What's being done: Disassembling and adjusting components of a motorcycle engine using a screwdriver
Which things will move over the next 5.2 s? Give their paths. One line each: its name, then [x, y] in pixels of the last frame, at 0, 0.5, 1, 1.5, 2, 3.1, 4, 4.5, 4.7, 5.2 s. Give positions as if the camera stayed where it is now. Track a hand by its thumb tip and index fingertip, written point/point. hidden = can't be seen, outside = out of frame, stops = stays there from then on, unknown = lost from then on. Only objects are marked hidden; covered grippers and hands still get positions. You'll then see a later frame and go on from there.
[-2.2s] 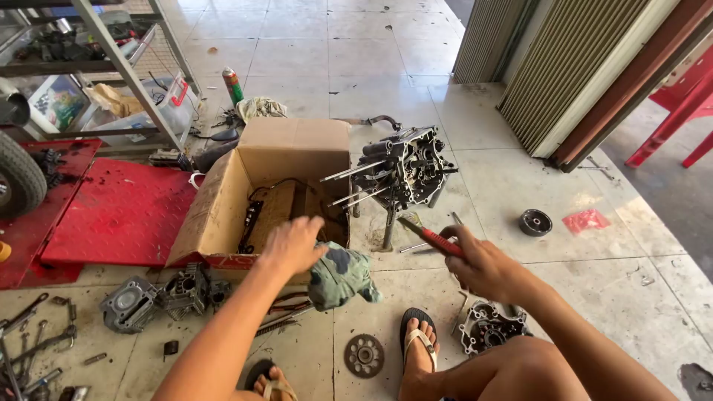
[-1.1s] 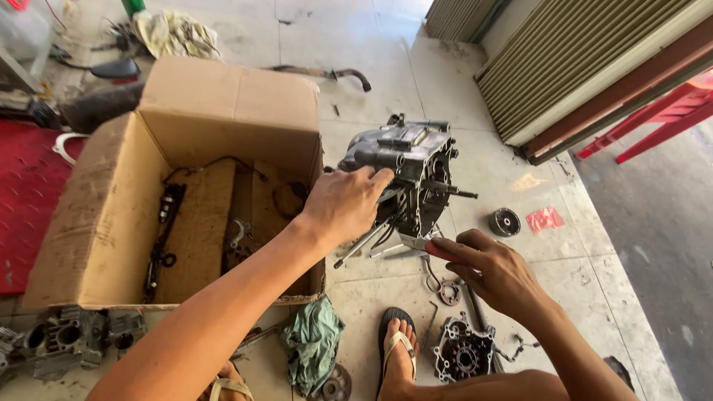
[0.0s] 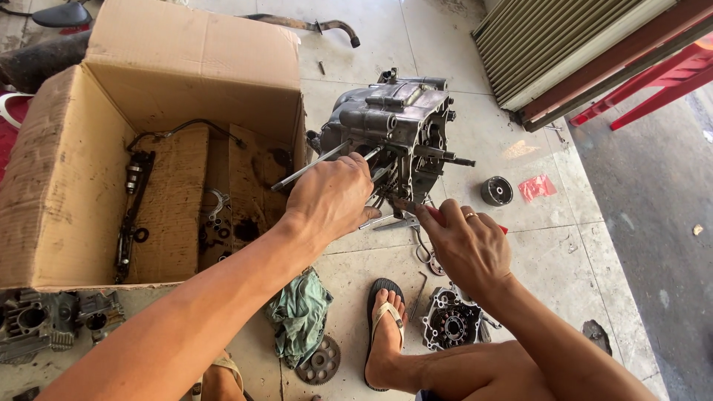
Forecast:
red-handled scraper knife: [428, 212] [477, 141] [427, 204] [422, 206] [414, 211] [422, 211] [437, 178] [435, 182] [434, 200] [436, 194]
engine crankcase with long studs: [392, 134] [389, 137] [394, 136] [394, 135] [386, 135] [394, 137] [403, 142] [407, 145] [413, 142] [418, 149]
left hand: [373, 218]/[341, 167] [368, 221]/[339, 173] [371, 217]/[347, 168] [363, 211]/[346, 167] [361, 210]/[346, 172] [364, 212]/[349, 176] [370, 215]/[349, 169] [396, 200]/[386, 172] [396, 176]/[389, 177] [392, 213]/[387, 181]
right hand: [433, 215]/[426, 212] [471, 160]/[471, 161] [441, 215]/[434, 204] [438, 206]/[436, 211] [428, 219]/[427, 217] [437, 213]/[434, 210] [444, 178]/[437, 181] [440, 187]/[435, 186] [447, 215]/[439, 195] [448, 206]/[438, 185]

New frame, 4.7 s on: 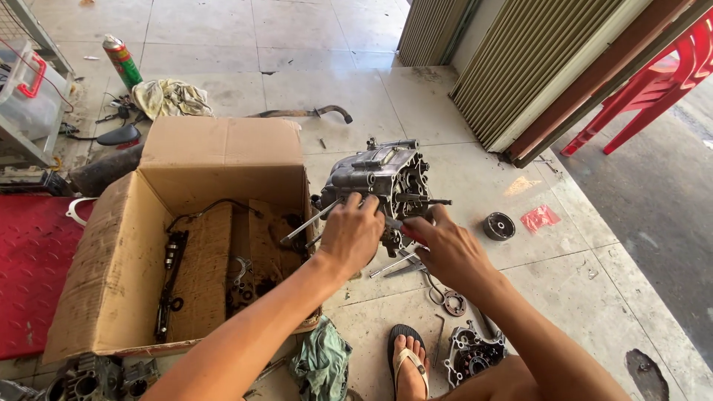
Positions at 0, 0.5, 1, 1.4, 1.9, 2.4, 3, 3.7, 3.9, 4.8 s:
red-handled scraper knife: [408, 229] [408, 225] [403, 229] [400, 229] [405, 236] [404, 235] [401, 232] [405, 230] [402, 225] [449, 249]
left hand: [375, 215]/[371, 217] [373, 246]/[365, 220] [358, 241]/[355, 200] [357, 242]/[356, 200] [354, 241]/[355, 199] [353, 240]/[354, 198] [352, 240]/[355, 198] [354, 239]/[354, 197] [354, 236]/[355, 197] [380, 270]/[366, 260]
right hand: [421, 241]/[411, 225] [420, 233]/[410, 217] [419, 239]/[404, 227] [421, 243]/[408, 233] [425, 245]/[408, 233] [426, 245]/[408, 234] [422, 241]/[405, 229] [426, 242]/[409, 232] [422, 242]/[408, 232] [455, 271]/[448, 243]

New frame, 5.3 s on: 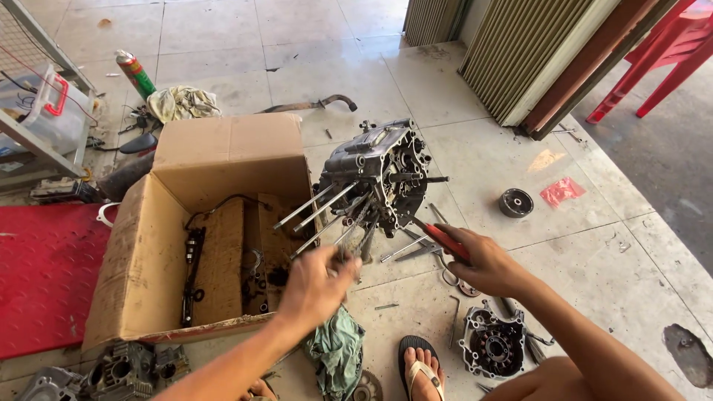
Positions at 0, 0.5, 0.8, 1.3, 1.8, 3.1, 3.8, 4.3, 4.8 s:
red-handled scraper knife: [436, 234] [403, 249] [395, 257] [389, 247] [376, 255] [379, 249] [373, 244] [385, 248] [381, 250]
engine crankcase with long studs: [378, 173] [378, 173] [378, 173] [378, 173] [373, 168] [366, 164] stops
metal timing chain: [362, 232] [328, 177] [336, 196] stops
left hand: [362, 265]/[357, 270] [309, 170]/[303, 171] [306, 212]/[301, 214] [296, 199]/[297, 190] [337, 208]/[336, 194] [332, 206]/[330, 188] [338, 213]/[324, 191] stops
right hand: [451, 269]/[438, 233] [393, 267]/[398, 255] [382, 268]/[384, 261] [376, 257]/[381, 249] [370, 267]/[369, 258] [371, 251]/[373, 244] [361, 245]/[365, 244] [372, 241]/[372, 249] [369, 244]/[368, 252]

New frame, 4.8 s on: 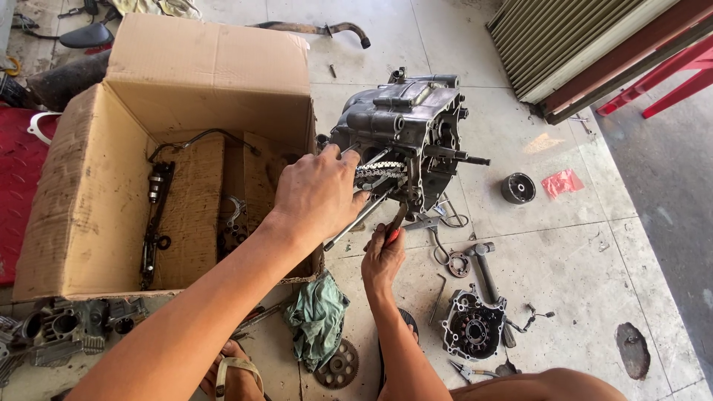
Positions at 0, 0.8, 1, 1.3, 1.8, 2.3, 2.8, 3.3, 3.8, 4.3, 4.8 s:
red-handled scraper knife: [393, 233] [397, 232] [395, 233] [396, 231] [390, 248] [392, 253] [390, 234] [396, 231] [394, 230] [393, 228] [400, 229]
left hand: [359, 194]/[348, 162] [361, 193]/[350, 163] [360, 193]/[349, 164] [377, 179]/[390, 162] [395, 201]/[392, 197] [363, 240]/[358, 241] [385, 260]/[373, 235] [406, 263]/[387, 260] [405, 263]/[385, 260] [404, 263]/[384, 260] [407, 270]/[386, 260]
right hand: [381, 224]/[378, 232] [383, 222]/[379, 230] [383, 222]/[379, 233] [382, 230]/[380, 239] [379, 248]/[376, 255] [382, 254]/[376, 258] [385, 240]/[389, 229] [393, 237]/[398, 225] [394, 237]/[396, 224] [394, 236]/[397, 224] [396, 234]/[402, 222]

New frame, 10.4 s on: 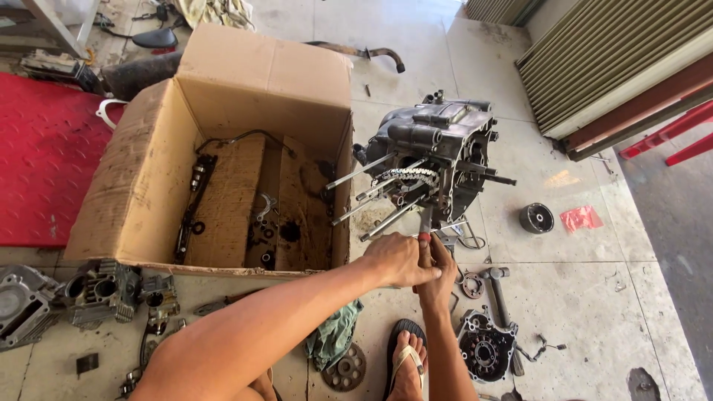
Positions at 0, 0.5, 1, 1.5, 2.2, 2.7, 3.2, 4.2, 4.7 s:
red-handled scraper knife: [424, 236] [419, 231] [423, 235] [464, 236] [454, 239] [446, 216] [441, 220] [458, 223] [458, 218]
left hand: [438, 272]/[403, 265] [439, 269]/[402, 264] [436, 272]/[403, 261] [427, 244]/[410, 238] [402, 208]/[400, 188] [414, 218]/[402, 193] [409, 207]/[405, 192] [412, 192]/[395, 190] [404, 192]/[390, 187]
right hand: [418, 238]/[423, 228] [419, 237]/[425, 227] [419, 237]/[424, 227] [457, 238]/[460, 229] [469, 256]/[463, 241] [454, 231]/[454, 218] [448, 235]/[456, 224] [470, 236]/[474, 231] [468, 230]/[473, 226]

